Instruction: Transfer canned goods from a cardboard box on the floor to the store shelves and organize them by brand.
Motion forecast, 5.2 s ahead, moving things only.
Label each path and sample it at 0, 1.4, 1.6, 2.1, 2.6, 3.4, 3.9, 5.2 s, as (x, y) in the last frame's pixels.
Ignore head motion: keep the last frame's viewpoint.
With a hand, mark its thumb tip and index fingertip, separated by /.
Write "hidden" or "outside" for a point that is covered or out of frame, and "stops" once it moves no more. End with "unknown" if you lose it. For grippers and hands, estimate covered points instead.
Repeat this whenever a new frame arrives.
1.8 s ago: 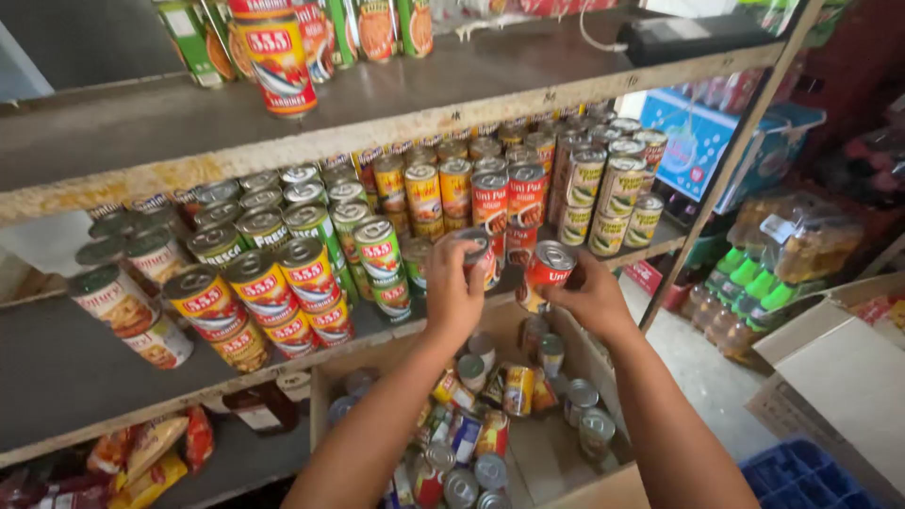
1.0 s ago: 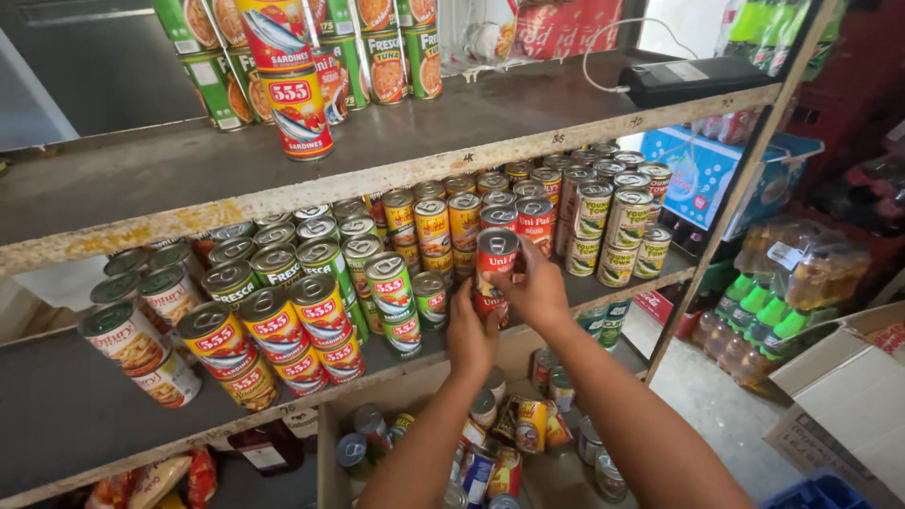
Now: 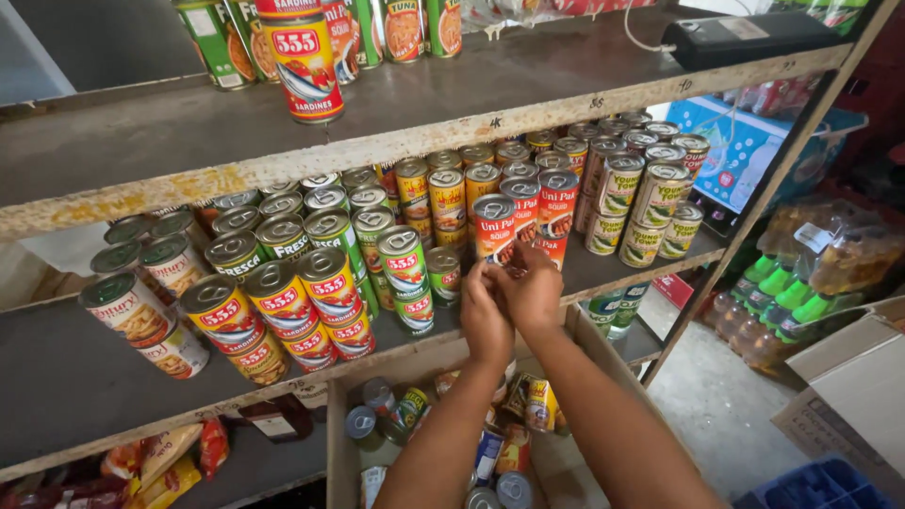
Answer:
red Uni-Pak squid can: (493, 230) (476, 210) stops
white Century tuna can with green lid: (575, 363) (575, 363) (575, 363) (575, 363) (575, 363) (575, 363) (575, 363) (549, 377)
left hand: (484, 277)/(488, 262) (493, 274)/(481, 250) (497, 274)/(491, 251) (525, 349)/(533, 336) (546, 409)/(546, 366) (546, 386)/(535, 391) (568, 344)/(574, 334) (497, 384)/(480, 352)
right hand: (491, 267)/(514, 244) (490, 259)/(502, 257) (495, 264)/(502, 261) (568, 334)/(568, 334) (571, 406)/(566, 401) (599, 376)/(592, 373) (584, 407)/(590, 412) (549, 400)/(569, 364)

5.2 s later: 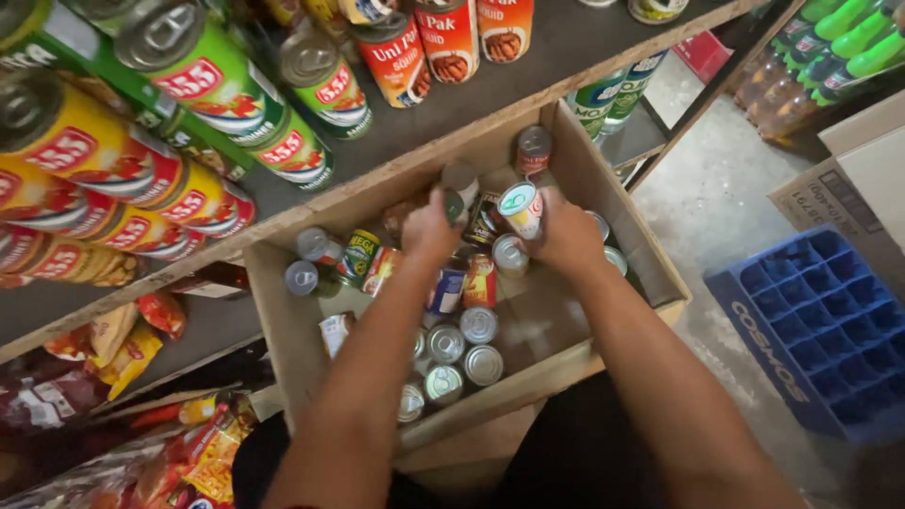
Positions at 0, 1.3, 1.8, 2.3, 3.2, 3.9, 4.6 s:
white Century tuna can with green lid: (523, 211) (363, 260) (185, 292) outside outside outside hidden
white Century tuna can with green lid: (447, 208) (357, 306) (248, 320) (50, 312) (46, 254) (26, 221) hidden
left hand: (461, 227)/(438, 193) (360, 349)/(332, 294) (229, 369)/(190, 315) outside (22, 279)/outside (26, 253)/(15, 263) (419, 256)/(413, 246)
right hand: (516, 244)/(540, 199) (321, 336)/(336, 244) (115, 400)/(117, 279) outside (68, 353)/outside (111, 359)/(30, 337) (472, 271)/(469, 249)

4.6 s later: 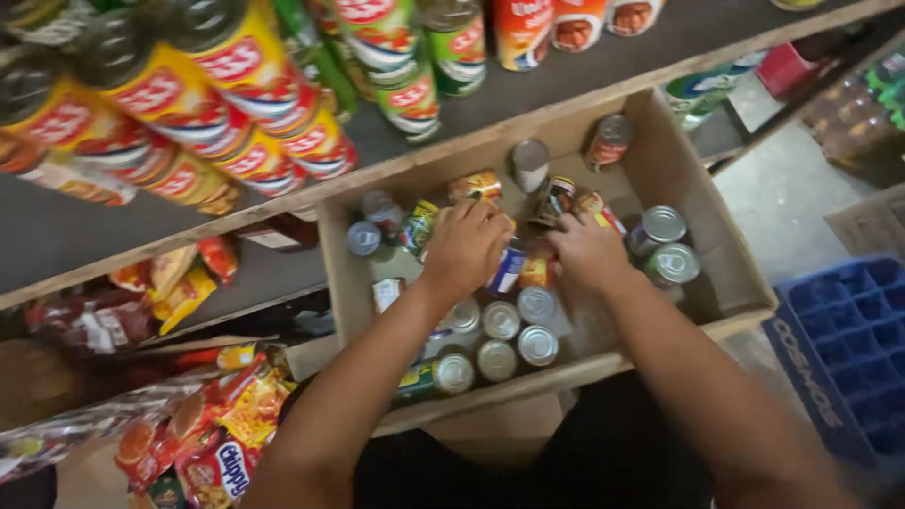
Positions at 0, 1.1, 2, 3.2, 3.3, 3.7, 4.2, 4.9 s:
orange-yellow can: hidden (580, 223) hidden (551, 211) (565, 210) (586, 185) (622, 176) (617, 193)
left hand: (511, 238)/(506, 228) (466, 263)/(445, 229) (431, 282)/(421, 258) (530, 253)/(539, 241) (546, 281)/(544, 247) (544, 295)/(537, 256) (533, 286)/(546, 234) (553, 250)/(539, 239)
right hand: (547, 261)/(546, 239) (555, 284)/(541, 263) (540, 259)/(540, 242) (554, 246)/(568, 198) (555, 240)/(582, 196) (562, 211)/(598, 171) (597, 186)/(641, 160) (620, 186)/(627, 161)

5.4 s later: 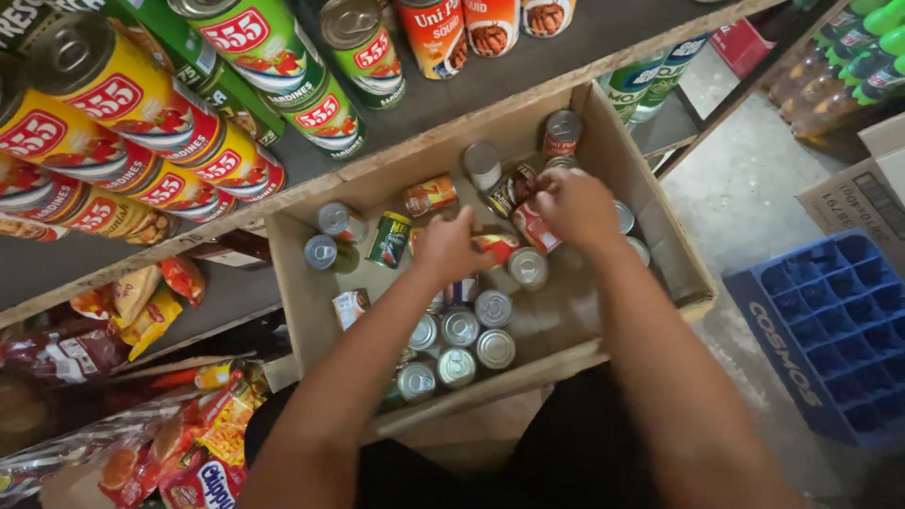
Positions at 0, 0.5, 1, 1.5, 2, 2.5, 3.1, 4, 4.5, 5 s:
red Uni-Pak squid can: (561, 136) (561, 136) (561, 136) (561, 136) (564, 139) (545, 159) (536, 211) (499, 280) (519, 250) (504, 250)
red Uni-Pak squid can: hidden hidden hidden hidden hidden hidden hidden (408, 321) (436, 314) (464, 307)
red and yellow can: (495, 249) (533, 142) (534, 164) (536, 181) hidden hidden hidden (476, 227) stops
left hand: (495, 260)/(476, 229) (548, 146)/(531, 115) (555, 158)/(551, 129) (531, 178)/(533, 171) (567, 148)/(580, 132) (542, 177)/(555, 152) (504, 210)/(490, 193) (393, 302)/(384, 287) (403, 325)/(390, 300) (452, 287)/(423, 285)
right hand: (540, 197)/(538, 186) (590, 217)/(600, 216) (580, 230)/(585, 232) (572, 245)/(566, 231) (580, 204)/(582, 199) (573, 203)/(581, 174) (528, 258)/(535, 218) (490, 331)/(475, 291) (498, 299)/(493, 256) (482, 301)/(496, 257)

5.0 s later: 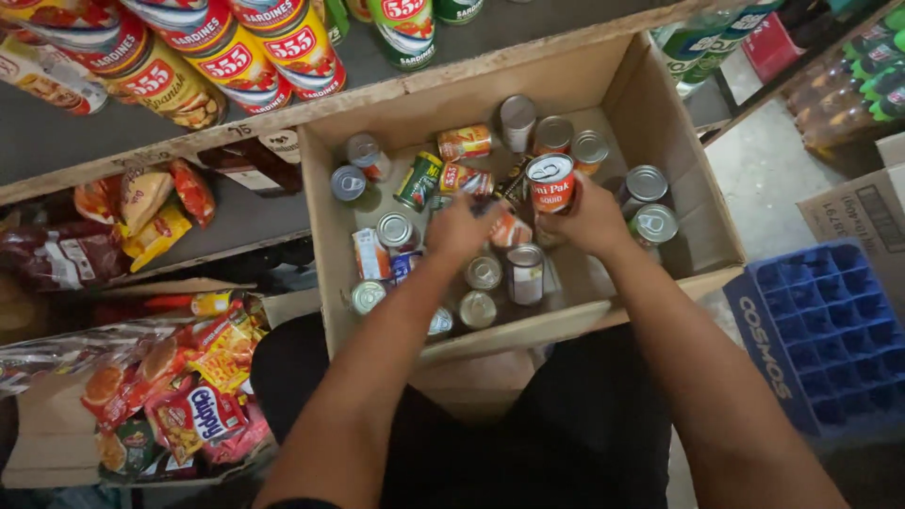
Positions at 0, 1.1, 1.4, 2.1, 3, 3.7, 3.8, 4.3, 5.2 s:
red Uni-Pak squid can: (552, 184) (570, 177) (587, 163) (593, 88) outside outside outside outside outside
red Uni-Pak squid can: (508, 229) (522, 223) (511, 199) (542, 188) (654, 25) outside outside outside outside
left hand: (503, 206)/(469, 202) (535, 244)/(524, 200) (517, 203)/(506, 174) (571, 192)/(543, 131) (691, 21)/outside outside outside outside (589, 123)/(592, 106)
right hand: (535, 220)/(556, 181) (550, 211)/(571, 172) (573, 187)/(578, 154) (568, 146)/(592, 64) (675, 17)/outside outside outside outside (629, 81)/(666, 42)

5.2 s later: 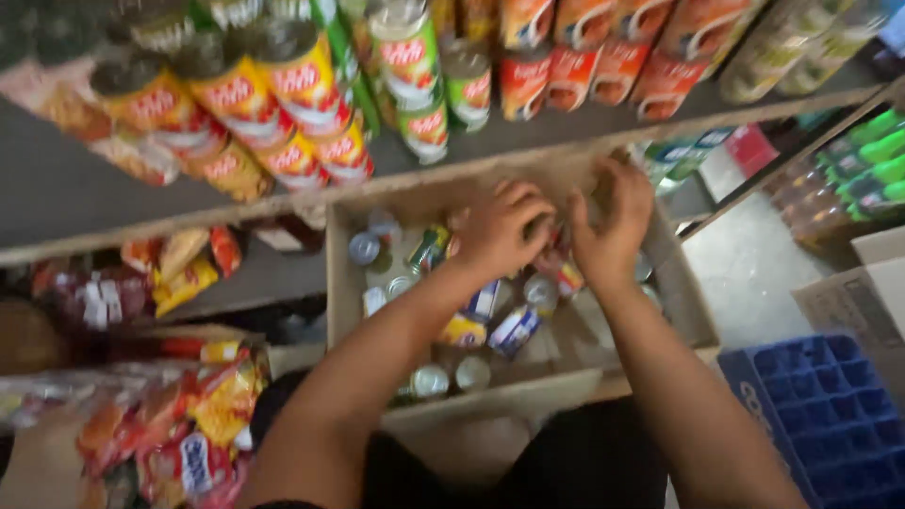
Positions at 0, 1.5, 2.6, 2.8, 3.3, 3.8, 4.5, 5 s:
golden 555 Spanish-style can: (430, 382) (430, 382) (430, 382) (412, 384) (409, 390) (375, 386) (218, 396) (234, 426)
yellow and red 555 sardines can: (472, 373) (472, 373) (494, 363) (499, 368) (482, 364) (474, 342) (415, 211) (371, 243)
blue-labelled can: (513, 331) (518, 330) hidden hidden hidden hidden (465, 371) (465, 371)
left hand: (549, 224)/(550, 211) (446, 348)/(453, 338) (432, 335)/(425, 337) (458, 363)/(428, 350) (451, 402)/(453, 343) (433, 362)/(420, 317) (371, 298)/(366, 237) (410, 313)/(400, 256)
right hand: (578, 193)/(603, 166) (484, 396)/(454, 365) (483, 342)/(476, 330) (484, 351)/(475, 337) (480, 376)/(463, 348) (477, 357)/(461, 317) (424, 218)/(414, 161) (378, 251)/(354, 198)

